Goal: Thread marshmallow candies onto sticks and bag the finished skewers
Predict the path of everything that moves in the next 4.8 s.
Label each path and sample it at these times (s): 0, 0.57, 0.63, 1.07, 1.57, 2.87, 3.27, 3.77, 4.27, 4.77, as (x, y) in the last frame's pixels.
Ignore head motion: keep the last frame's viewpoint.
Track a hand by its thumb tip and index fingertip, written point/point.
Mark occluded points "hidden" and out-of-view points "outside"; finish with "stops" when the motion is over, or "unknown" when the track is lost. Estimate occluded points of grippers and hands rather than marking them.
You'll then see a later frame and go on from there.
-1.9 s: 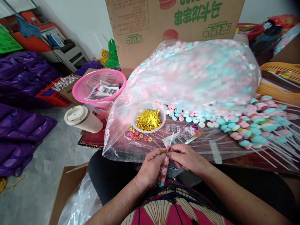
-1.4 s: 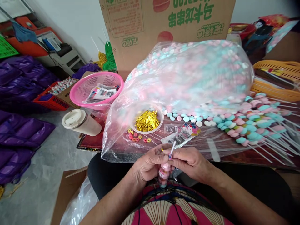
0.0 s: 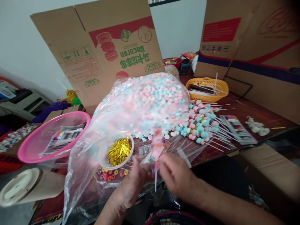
bagged marshmallow skewer: (157, 146) (155, 155) (160, 151) (181, 144) hidden hidden hidden hidden hidden hidden
printed clear candy bag: hidden hidden hidden hidden (158, 158) (177, 159) stops
marshmallow skewer, mostly blue: hidden hidden hidden hidden hidden hidden (196, 132) (189, 152) stops
left hand: (131, 152)/(159, 168) (156, 159)/(162, 163) (156, 156)/(161, 161) (185, 172)/(181, 151) (159, 145)/(158, 145) (170, 158)/(169, 162) (159, 157)/(163, 154) (158, 156)/(160, 156) (159, 157)/(162, 156) (161, 157)/(164, 160)
right hand: (163, 162)/(163, 169) (157, 166)/(157, 173) (157, 168)/(157, 175) (183, 153)/(178, 149) (224, 163)/(221, 157) (186, 144)/(191, 155) (214, 139)/(208, 136) (211, 153)/(202, 150) (212, 155)/(202, 150) (214, 156)/(203, 150)

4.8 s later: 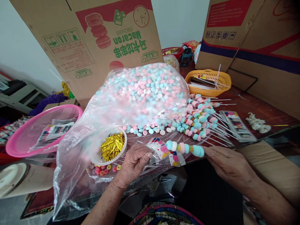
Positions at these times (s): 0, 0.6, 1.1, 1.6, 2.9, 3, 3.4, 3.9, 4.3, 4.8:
printed clear candy bag: (168, 159) (169, 160) (162, 159) (164, 162) (161, 163) (160, 167) (155, 167) (136, 188) (131, 191) (131, 197)
marshmallow skewer, mostly blue: (185, 149) (185, 151) (180, 161) (171, 163) (156, 164) (156, 167) (153, 169) (135, 190) (130, 195) (131, 200)
left hand: (151, 156)/(155, 158) (150, 155)/(154, 157) (158, 154)/(157, 155) (173, 174)/(164, 161) (165, 174)/(161, 167) (164, 173)/(161, 167) (163, 173)/(162, 174) (138, 182)/(145, 185) (135, 166)/(140, 176) (142, 179)/(143, 187)
right hand: (209, 155)/(197, 148) (209, 158)/(197, 151) (202, 164)/(192, 162) (190, 167)/(184, 169) (171, 159)/(171, 164) (171, 159)/(170, 163) (157, 162)/(163, 171) (149, 156)/(160, 168) (138, 171)/(143, 172) (138, 161)/(143, 170)

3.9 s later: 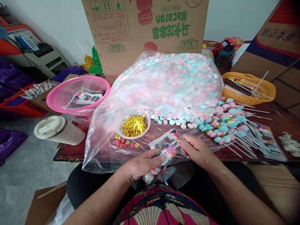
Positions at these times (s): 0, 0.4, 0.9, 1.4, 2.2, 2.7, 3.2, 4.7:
printed clear candy bag: (160, 162) (152, 165) (153, 169) (156, 165) (119, 174) (124, 164) (122, 164) (144, 173)
marshmallow skewer, mostly blue: (159, 164) (151, 167) (152, 171) (156, 165) (119, 174) (124, 164) (122, 164) (144, 173)
gold twist tie: hidden hidden hidden hidden hidden (126, 127) (123, 143) (149, 151)
left hand: (167, 157)/(166, 163) (160, 145)/(160, 155) (166, 157)/(163, 164) (159, 172)/(157, 171) (121, 156)/(124, 157) (124, 146)/(125, 148) (122, 147)/(124, 148) (148, 150)/(147, 155)
right hand: (178, 140)/(185, 153) (162, 150)/(165, 153) (164, 141)/(167, 150) (163, 167)/(162, 171) (132, 127)/(131, 129) (127, 126)/(128, 126) (127, 139)/(125, 143) (153, 153)/(151, 159)

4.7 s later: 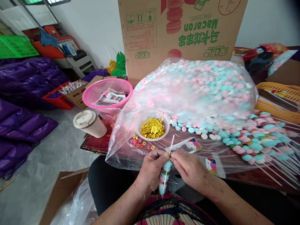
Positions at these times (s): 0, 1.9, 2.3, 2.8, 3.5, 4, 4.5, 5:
printed clear candy bag: hidden (196, 144) (194, 146) (203, 143) (196, 140) (208, 140) (220, 151) (211, 144)
left hand: (170, 153)/(167, 158) (197, 144)/(194, 146) (196, 143)/(197, 141) (198, 148)/(198, 146) (196, 142)/(194, 139) (204, 144)/(204, 138) (222, 159)/(215, 164) (205, 146)/(204, 150)
right hand: (175, 157)/(171, 163) outside/(296, 194) (204, 142)/(202, 143) (212, 144)/(215, 153) (204, 140)/(202, 145) (218, 141)/(217, 148) (228, 154)/(229, 162) (264, 146)/(256, 150)

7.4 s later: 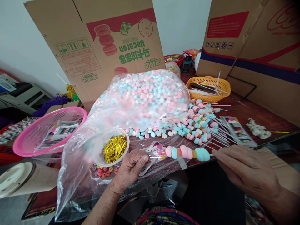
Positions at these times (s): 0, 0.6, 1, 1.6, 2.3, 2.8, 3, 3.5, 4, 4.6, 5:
printed clear candy bag: (157, 154) (158, 156) (157, 159) (159, 160) (157, 157) (157, 155) (156, 156) (158, 159) (165, 165) (164, 163) (168, 170)
marshmallow skewer, pink and blue: (187, 153) (187, 153) (189, 156) (188, 155) (185, 154) (189, 149) (186, 153) (184, 156) (178, 161) (169, 164) (172, 170)
left hand: (147, 158)/(151, 162) (147, 159)/(149, 166) (148, 159)/(149, 170) (151, 159)/(149, 171) (147, 157)/(149, 166) (148, 158)/(149, 167) (147, 159)/(149, 165) (149, 158)/(150, 168) (163, 171)/(164, 164) (177, 177)/(169, 168) (182, 184)/(179, 165)

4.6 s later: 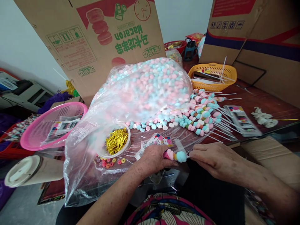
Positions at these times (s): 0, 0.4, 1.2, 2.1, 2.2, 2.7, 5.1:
printed clear candy bag: (164, 154) (169, 160) (127, 144) (142, 144) (140, 144) (146, 156) (151, 157)
marshmallow skewer, pink and blue: (170, 154) (172, 160) (140, 153) (152, 147) (152, 147) (153, 156) (161, 159)
left hand: (178, 166)/(169, 158) (182, 173)/(179, 155) (123, 130)/(131, 136) (136, 179)/(137, 180) (134, 175)/(133, 154) (155, 168)/(154, 150) (152, 165)/(149, 159)
right hand: (197, 157)/(197, 164) (188, 158)/(188, 165) (155, 165)/(163, 173) (170, 156)/(166, 156) (172, 156)/(167, 155) (180, 155)/(170, 157) (186, 160)/(183, 165)

